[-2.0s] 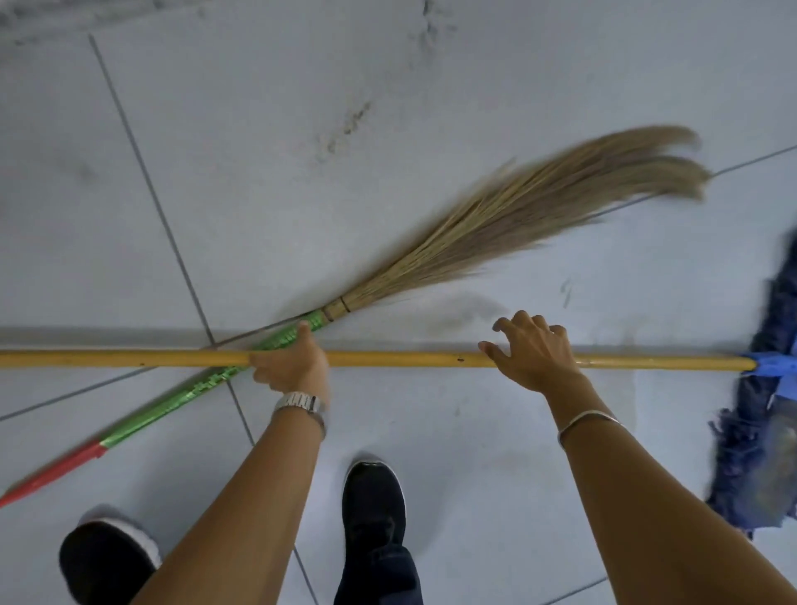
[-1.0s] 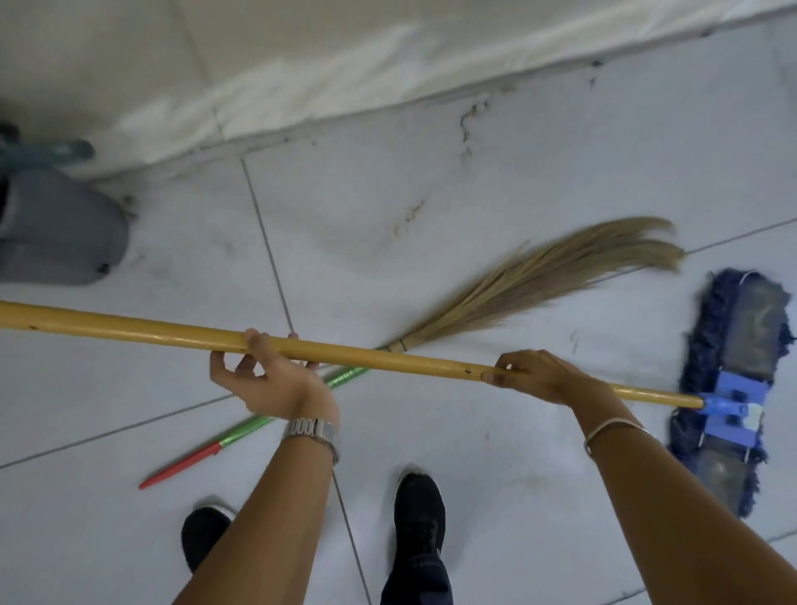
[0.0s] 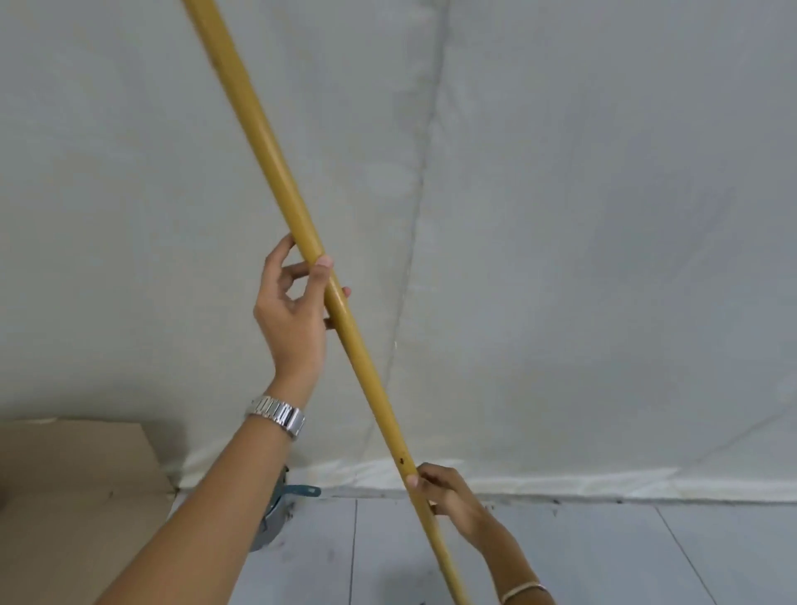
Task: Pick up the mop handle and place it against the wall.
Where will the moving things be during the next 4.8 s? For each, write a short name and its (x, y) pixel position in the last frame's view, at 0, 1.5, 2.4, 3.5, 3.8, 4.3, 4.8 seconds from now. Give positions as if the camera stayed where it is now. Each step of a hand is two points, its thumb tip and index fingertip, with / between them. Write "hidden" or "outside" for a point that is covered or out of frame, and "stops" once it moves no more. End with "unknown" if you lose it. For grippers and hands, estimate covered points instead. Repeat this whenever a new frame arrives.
blue flat mop with yellow handle: (397, 449) outside outside outside outside (115, 494) (115, 494)
left hand: (325, 257)/(299, 234) outside outside outside outside outside outside
right hand: (404, 480)/(419, 500) outside outside outside outside/(9, 361) outside/(6, 336) outside

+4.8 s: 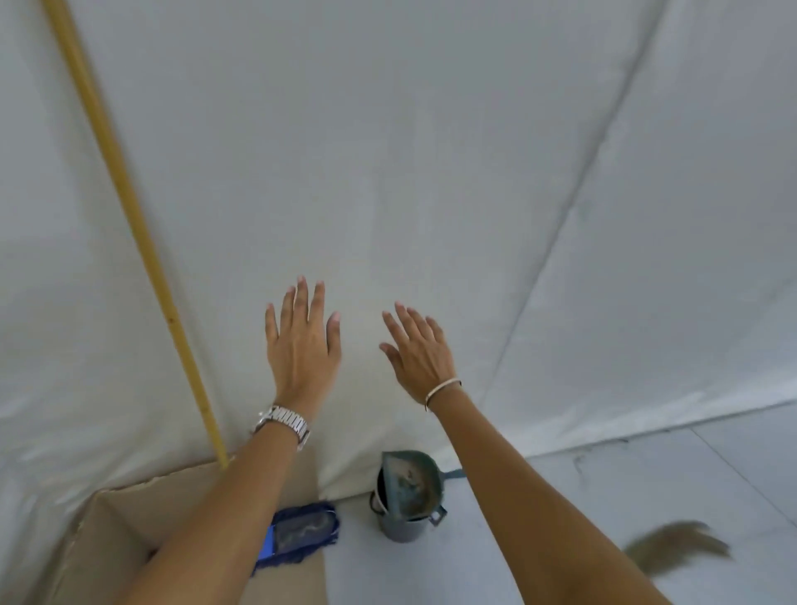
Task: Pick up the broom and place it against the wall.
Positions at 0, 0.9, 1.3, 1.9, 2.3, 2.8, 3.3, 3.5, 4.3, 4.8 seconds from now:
grass broom with green and red handle: (660, 551) (660, 551) (660, 551) (577, 573) (571, 566) (582, 498) (707, 443) (768, 449) outside outside
left hand: (334, 311)/(318, 287) (548, 465)/(520, 453) (523, 588)/(494, 589) outside outside (471, 493)/(465, 492) (533, 355)/(525, 348) (572, 311)/(567, 297) (307, 327)/(291, 282) (39, 325)/(33, 291)
right hand: (385, 344)/(389, 322) (624, 476)/(613, 465) (576, 570)/(566, 552) outside outside (541, 547)/(537, 540) (575, 472)/(573, 459) (582, 458)/(582, 441) (331, 550)/(335, 521) (142, 529)/(149, 505)

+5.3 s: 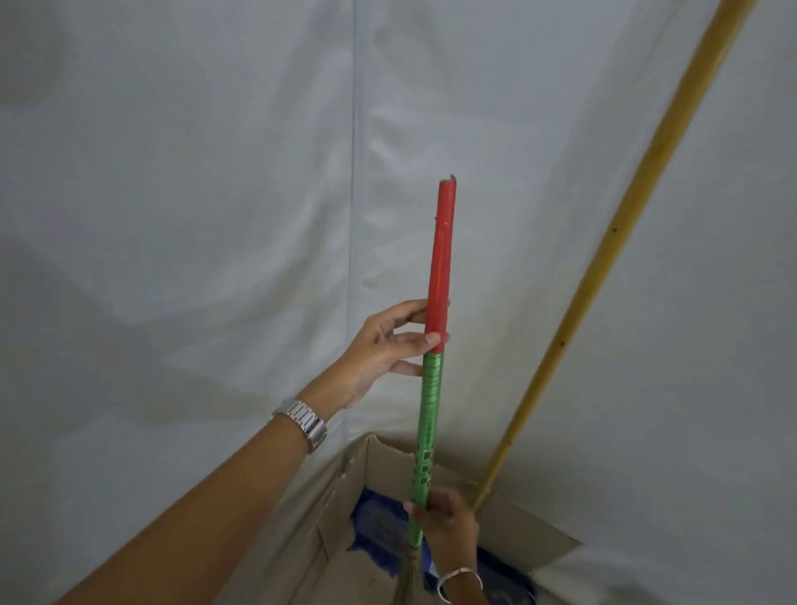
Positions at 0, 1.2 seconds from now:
grass broom with green and red handle: (413, 549) (335, 452)
left hand: (437, 339)/(445, 304) (363, 357)/(361, 330)
right hand: (403, 509)/(420, 503) (357, 455)/(367, 429)

